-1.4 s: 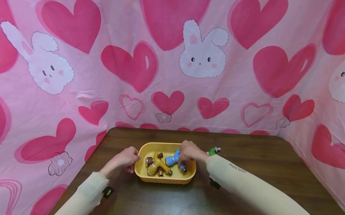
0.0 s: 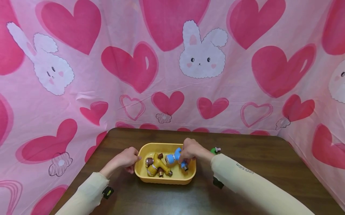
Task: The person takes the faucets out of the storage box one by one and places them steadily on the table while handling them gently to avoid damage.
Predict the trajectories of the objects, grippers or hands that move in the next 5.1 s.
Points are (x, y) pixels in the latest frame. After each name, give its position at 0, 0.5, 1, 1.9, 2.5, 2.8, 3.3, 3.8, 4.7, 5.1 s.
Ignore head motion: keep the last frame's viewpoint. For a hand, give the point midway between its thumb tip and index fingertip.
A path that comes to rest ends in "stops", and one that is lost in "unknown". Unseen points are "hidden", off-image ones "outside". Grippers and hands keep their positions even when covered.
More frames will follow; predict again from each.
blue faucet: (177, 158) (179, 156) (181, 155) (186, 155) (189, 155) (192, 154) (196, 154) (201, 155) (208, 155) (211, 156)
right hand: (181, 163) (183, 162) (185, 161) (190, 161) (193, 160) (196, 160) (200, 159) (205, 161) (212, 162) (216, 163)

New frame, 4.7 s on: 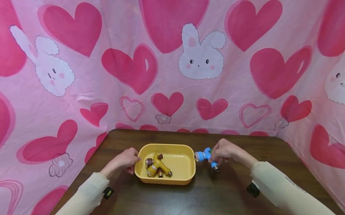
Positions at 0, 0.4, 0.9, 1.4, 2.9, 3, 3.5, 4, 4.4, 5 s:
blue faucet: (207, 155) (211, 157) (215, 158) (218, 159) (229, 160) (230, 159) (234, 160) (236, 160) stops
right hand: (211, 162) (215, 163) (220, 166) (222, 166) (234, 167) (235, 167) (238, 167) (241, 167) stops

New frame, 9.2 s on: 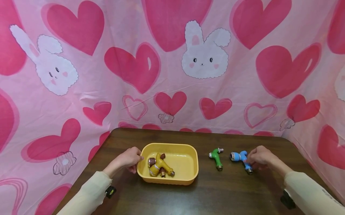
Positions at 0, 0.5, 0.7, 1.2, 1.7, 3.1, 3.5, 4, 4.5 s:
right hand: (248, 163) (248, 160) (247, 159) (242, 157) (238, 156) (227, 157) (223, 156) (220, 156) (216, 155)

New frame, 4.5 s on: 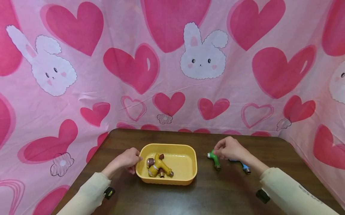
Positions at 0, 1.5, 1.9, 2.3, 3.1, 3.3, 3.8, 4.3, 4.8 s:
right hand: (215, 155) (205, 154) (201, 155) (195, 157) (187, 159) (186, 159) (182, 160) (179, 161) (176, 163)

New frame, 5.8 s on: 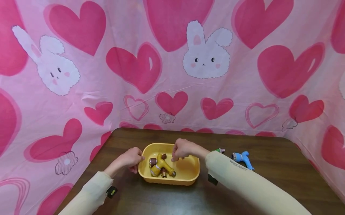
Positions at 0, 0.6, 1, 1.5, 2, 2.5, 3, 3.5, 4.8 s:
right hand: (173, 161) (167, 168) (166, 170) (166, 171) (167, 170) (167, 170) (167, 169) (168, 169) (174, 167)

